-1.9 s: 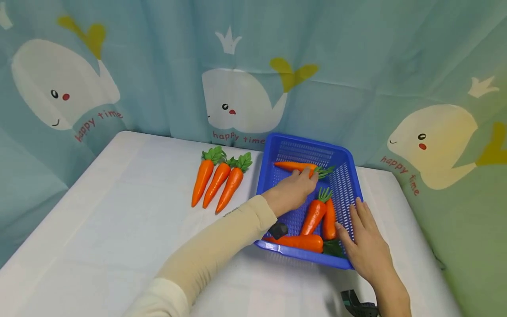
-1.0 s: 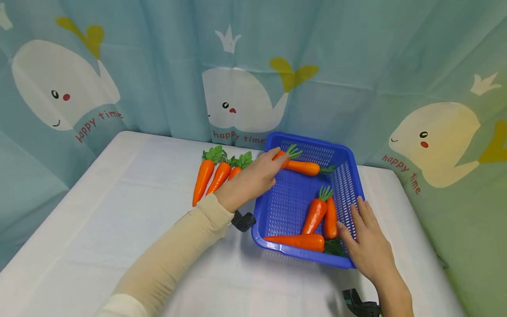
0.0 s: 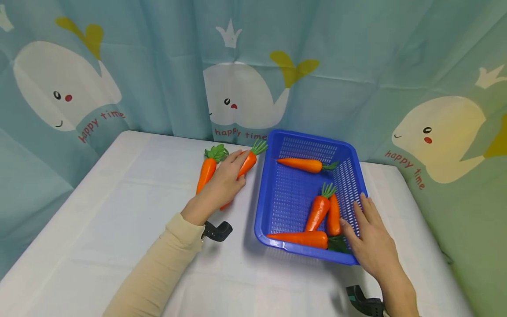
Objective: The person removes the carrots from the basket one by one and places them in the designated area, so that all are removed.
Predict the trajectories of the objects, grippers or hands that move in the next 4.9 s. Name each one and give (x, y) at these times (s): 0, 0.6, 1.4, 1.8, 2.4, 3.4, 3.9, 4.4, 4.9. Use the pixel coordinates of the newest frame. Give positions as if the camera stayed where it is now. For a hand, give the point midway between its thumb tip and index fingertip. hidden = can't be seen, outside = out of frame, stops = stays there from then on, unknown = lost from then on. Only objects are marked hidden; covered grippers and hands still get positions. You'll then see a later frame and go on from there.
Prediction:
orange carrot with thin green stalks: (246, 166) (250, 195) (248, 188) stops
left hand: (245, 163) (253, 178) (274, 162) (297, 162) (329, 183) (336, 196) (339, 203) (331, 209) (325, 203)

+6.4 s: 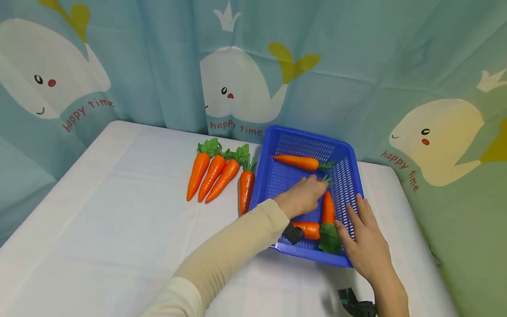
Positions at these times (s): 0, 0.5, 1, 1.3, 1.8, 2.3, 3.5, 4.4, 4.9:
orange carrot with thin green stalks: (314, 191) (310, 176) (293, 161) (282, 162) (255, 155) (220, 152) (192, 175) stops
left hand: (323, 194) (316, 182) (299, 168) (285, 162) (255, 156) (219, 151) (195, 162) (225, 152) (287, 168)

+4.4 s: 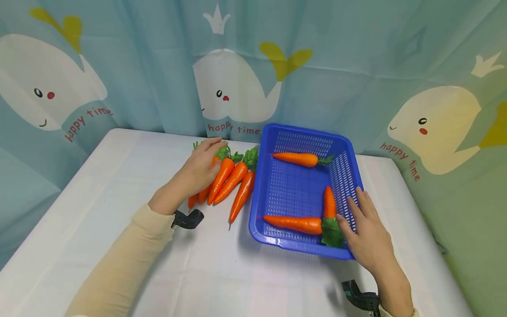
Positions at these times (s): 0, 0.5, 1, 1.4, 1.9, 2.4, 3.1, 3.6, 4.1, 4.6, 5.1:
orange carrot with broad green leaves: (297, 225) (297, 225) (297, 225) (297, 225) (297, 225) (299, 224) (303, 223) (307, 202) (306, 183) (297, 169) (277, 164)
left hand: (223, 153) (284, 166) (320, 194) (325, 203) (324, 211) (317, 223) (319, 225) (321, 205) (321, 186) (308, 165) (287, 159)

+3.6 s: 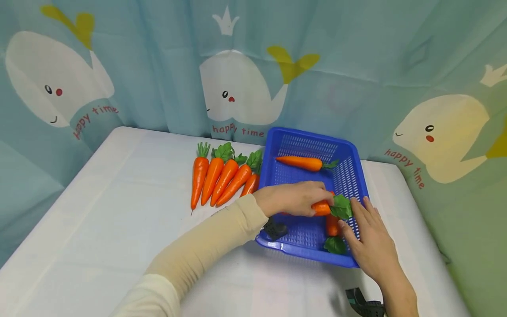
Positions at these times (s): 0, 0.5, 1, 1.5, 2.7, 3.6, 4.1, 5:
orange carrot with broad green leaves: (311, 207) (311, 189) (302, 174) (282, 168) (218, 172) (173, 163) (185, 173) (184, 176)
left hand: (325, 211) (326, 191) (313, 170) (291, 163) (225, 166) (177, 157) (194, 166) (213, 159)

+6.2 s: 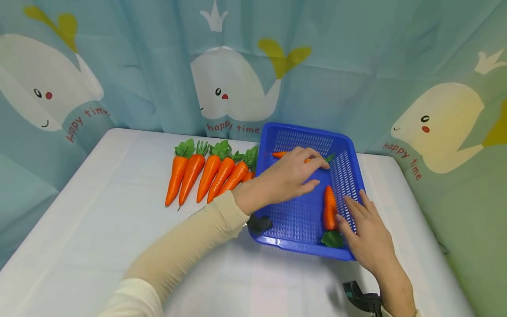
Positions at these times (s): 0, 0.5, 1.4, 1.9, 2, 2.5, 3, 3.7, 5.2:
orange carrot with broad green leaves: (330, 209) (330, 209) (330, 209) (329, 209) (325, 209) (321, 216) (313, 219) (308, 190) (282, 173)
left hand: (324, 175) (338, 188) (336, 203) (332, 209) (329, 209) (321, 214) (310, 223) (310, 197) (291, 179)

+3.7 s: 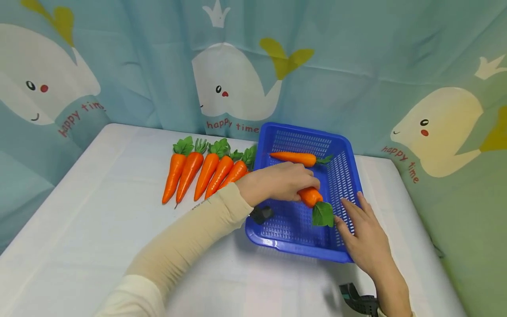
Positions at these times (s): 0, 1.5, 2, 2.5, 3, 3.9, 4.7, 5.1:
orange carrot with broad green leaves: (306, 192) (281, 174) (270, 173) (261, 165) (249, 159) (194, 150) (163, 154) (146, 152)
left hand: (308, 198) (289, 180) (281, 176) (271, 166) (257, 161) (200, 147) (168, 151) (151, 148)

